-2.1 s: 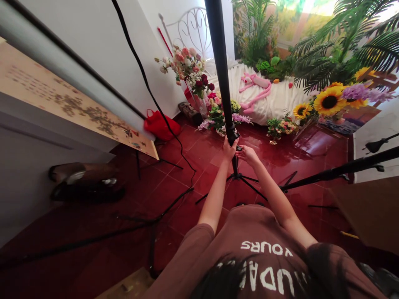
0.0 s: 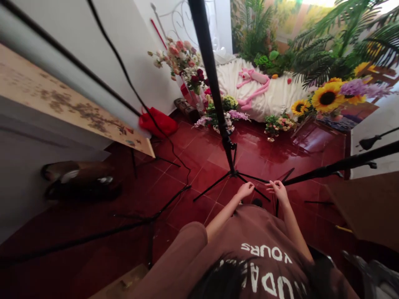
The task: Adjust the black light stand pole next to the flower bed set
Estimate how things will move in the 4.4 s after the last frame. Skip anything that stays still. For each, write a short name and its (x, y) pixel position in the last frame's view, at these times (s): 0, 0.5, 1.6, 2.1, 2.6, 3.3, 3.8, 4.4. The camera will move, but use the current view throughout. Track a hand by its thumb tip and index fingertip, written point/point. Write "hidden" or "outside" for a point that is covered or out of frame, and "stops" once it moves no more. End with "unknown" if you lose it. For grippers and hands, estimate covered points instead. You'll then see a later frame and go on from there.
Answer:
black light stand with lamp head: (327, 170) (327, 170) (378, 160) (372, 159) (396, 156) outside outside outside
right hand: (270, 181)/(275, 185) (314, 195)/(310, 198) (343, 179)/(339, 173) (336, 182)/(332, 176) (310, 195)/(310, 188) (346, 173)/(346, 172) (344, 171)/(348, 171) (347, 164)/(341, 168)

